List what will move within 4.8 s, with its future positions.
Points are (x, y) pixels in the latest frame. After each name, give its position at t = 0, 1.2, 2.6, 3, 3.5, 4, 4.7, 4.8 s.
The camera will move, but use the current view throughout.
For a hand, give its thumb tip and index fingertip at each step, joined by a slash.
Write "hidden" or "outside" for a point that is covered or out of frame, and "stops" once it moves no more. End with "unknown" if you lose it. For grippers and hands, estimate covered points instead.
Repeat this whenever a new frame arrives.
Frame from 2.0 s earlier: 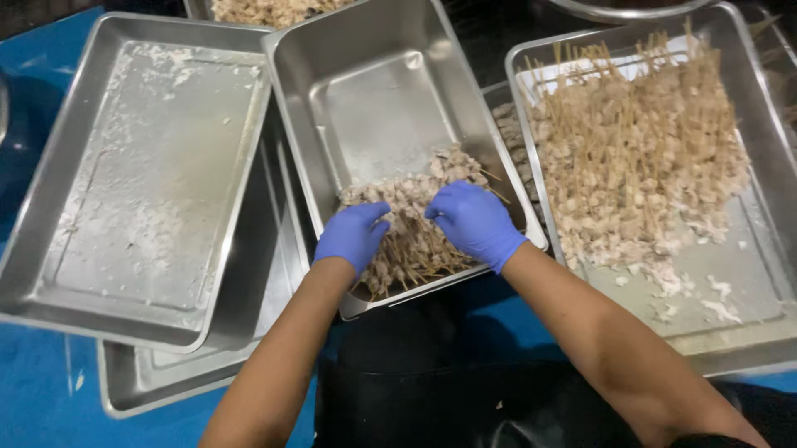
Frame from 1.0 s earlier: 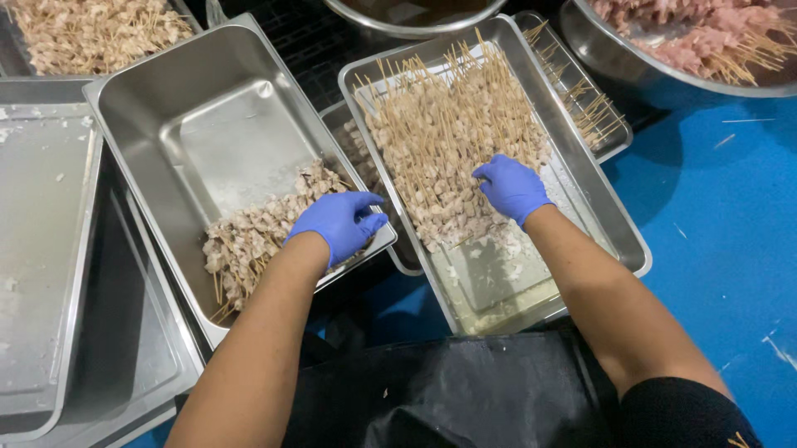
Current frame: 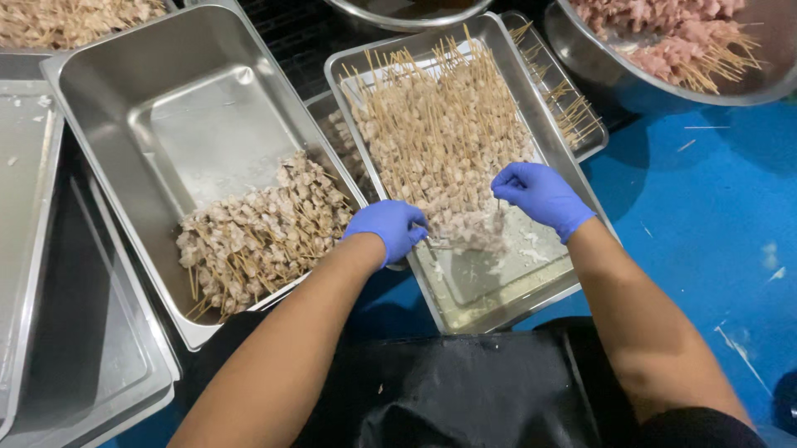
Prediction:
bunch of pale meat skewers: (474, 228) (473, 217) (428, 141) (262, 160) (287, 215) hidden hidden hidden
left hand: (424, 237)/(422, 232) (447, 214)/(447, 209) (275, 228)/(293, 216) (271, 242)/(280, 237) (261, 217)/(272, 208) (344, 197)/(347, 186) (385, 207)/(383, 193) (379, 196)/(378, 182)
right hand: (495, 194)/(496, 189) (473, 172)/(473, 171) (450, 119)/(455, 112) (267, 126)/(270, 124) (292, 219)/(295, 216) (505, 150)/(502, 140) (482, 142)/(497, 125) (481, 141)/(495, 126)

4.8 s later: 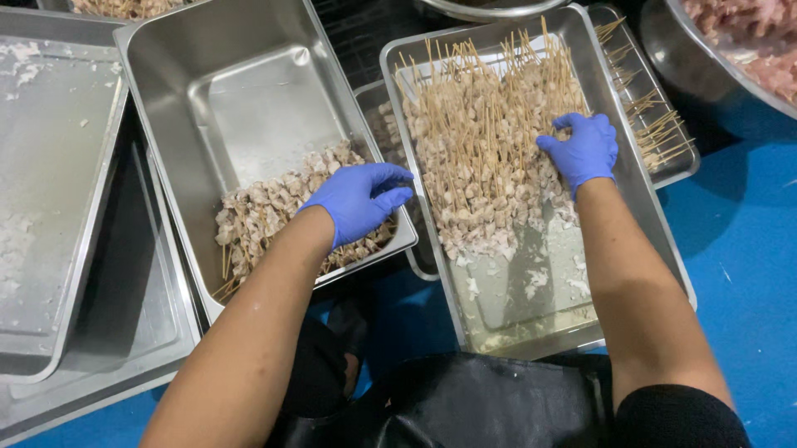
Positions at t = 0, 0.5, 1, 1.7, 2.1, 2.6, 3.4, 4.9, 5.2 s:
bunch of pale meat skewers: (557, 184) (565, 180) (585, 202) (468, 202) (226, 190) (226, 185) (232, 166) (267, 166) (259, 169)
left hand: (407, 195)/(410, 178) (396, 179)/(399, 168) (398, 174)/(400, 164) (342, 197)/(353, 178) (235, 181)/(237, 160) (181, 170)/(177, 159) (237, 150)/(235, 105) (242, 182)/(254, 165) (257, 163)/(263, 139)
right hand: (538, 142)/(557, 127) (542, 136)/(559, 132) (594, 166)/(601, 164) (506, 190)/(518, 172) (228, 177)/(234, 160) (238, 165)/(251, 149) (235, 145)/(234, 126) (276, 161)/(280, 154) (262, 156)/(262, 146)

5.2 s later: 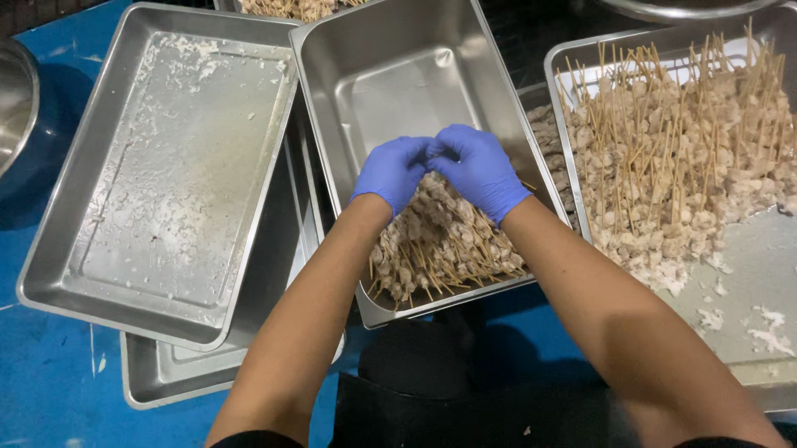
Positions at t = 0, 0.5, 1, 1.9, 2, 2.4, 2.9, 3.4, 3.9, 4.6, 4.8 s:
bunch of pale meat skewers: (430, 174) (440, 163) (450, 175) (481, 145) (487, 144) (504, 145) (483, 144) (466, 135) (488, 151) hidden hidden
left hand: (428, 168)/(437, 144) (409, 162)/(416, 150) (446, 174)/(452, 163) (467, 160)/(473, 141) (481, 150)/(489, 130) (498, 142)/(499, 134) (450, 123)/(452, 113) (412, 122)/(408, 115) (462, 142)/(463, 133) (536, 152)/(539, 132) (651, 195)/(642, 165)
right hand: (433, 161)/(436, 151) (469, 155)/(459, 139) (462, 157)/(450, 144) (509, 129)/(505, 115) (506, 125)/(502, 112) (519, 124)/(513, 93) (531, 119)/(530, 102) (527, 138)/(514, 121) (533, 154)/(513, 144) (774, 216)/(782, 194) (721, 207)/(724, 177)

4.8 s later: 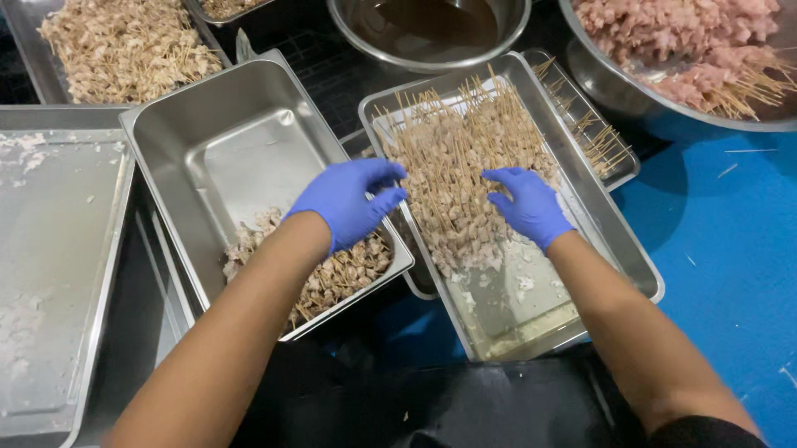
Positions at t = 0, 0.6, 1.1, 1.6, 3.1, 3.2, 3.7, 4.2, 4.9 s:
bunch of pale meat skewers: hidden hidden hidden hidden hidden hidden (450, 251) (452, 238) (482, 286)
left hand: (398, 197)/(396, 178) (411, 242)/(406, 228) (407, 224)/(401, 214) (431, 230)/(430, 217) (479, 309)/(483, 266) (473, 331)/(484, 314) (467, 341)/(480, 330) (463, 333)/(475, 321) (469, 275)/(469, 250)
right hand: (490, 197)/(486, 176) (450, 203)/(456, 187) (468, 201)/(470, 194) (509, 220)/(508, 210) (357, 183)/(345, 167) (411, 175)/(408, 159) (420, 211)/(439, 186) (428, 200)/(434, 191) (489, 267)/(492, 258)

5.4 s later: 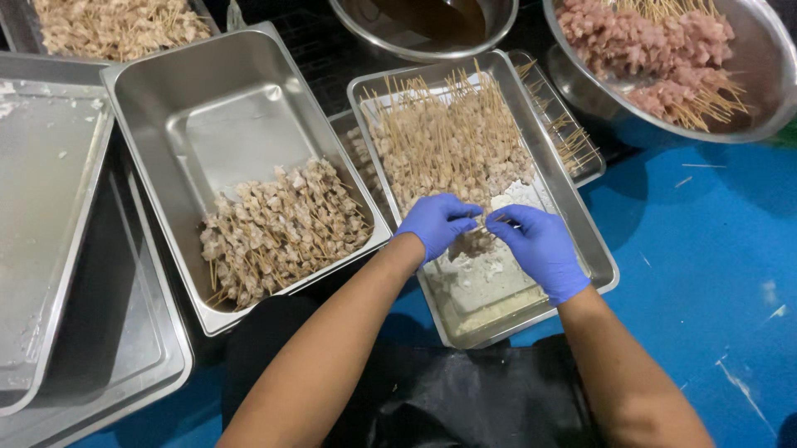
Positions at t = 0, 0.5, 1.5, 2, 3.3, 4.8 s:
bunch of pale meat skewers: (473, 240) (495, 224) (485, 220) (491, 231) (488, 241) (493, 234)
left hand: (473, 226)/(478, 211) (438, 183)/(443, 169) (459, 186)/(460, 177) (489, 225)/(494, 212) (489, 224)/(487, 217) (509, 225)/(509, 218)
right hand: (491, 227)/(493, 217) (552, 200)/(551, 201) (538, 203)/(539, 194) (505, 218)/(508, 206) stops

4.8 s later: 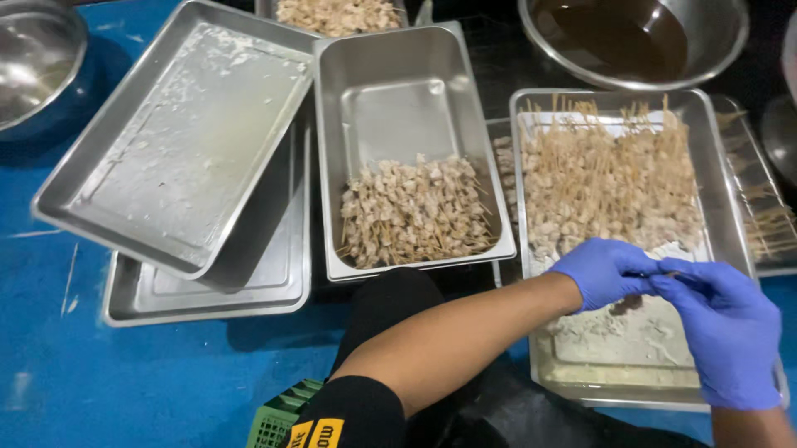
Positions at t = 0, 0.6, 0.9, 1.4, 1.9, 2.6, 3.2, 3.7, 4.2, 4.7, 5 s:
bunch of pale meat skewers: (631, 296) (441, 123) (360, 180) (358, 197) hidden hidden hidden hidden hidden hidden hidden
bunch of pale meat skewers: hidden hidden hidden hidden (592, 268) (582, 261) (592, 269) (611, 290) (596, 284) (588, 288) (584, 259)
left hand: (656, 293)/(657, 285) (441, 96)/(441, 85) (355, 151)/(355, 147) (336, 188)/(352, 175) (438, 194)/(447, 169) (517, 267)/(523, 256) (569, 260)/(577, 251) (625, 275)/(634, 266) (583, 226)/(581, 222) (596, 285)/(594, 281) (596, 289)/(598, 285)
right hand: (662, 281)/(668, 268) (701, 281)/(696, 263) (682, 288)/(678, 262) (670, 286)/(670, 266) (624, 266)/(622, 253) (579, 212)/(594, 212) (622, 255)/(624, 252) (616, 285)/(624, 271) (654, 290)/(657, 277) (607, 277)/(608, 259) (592, 238)/(599, 235)

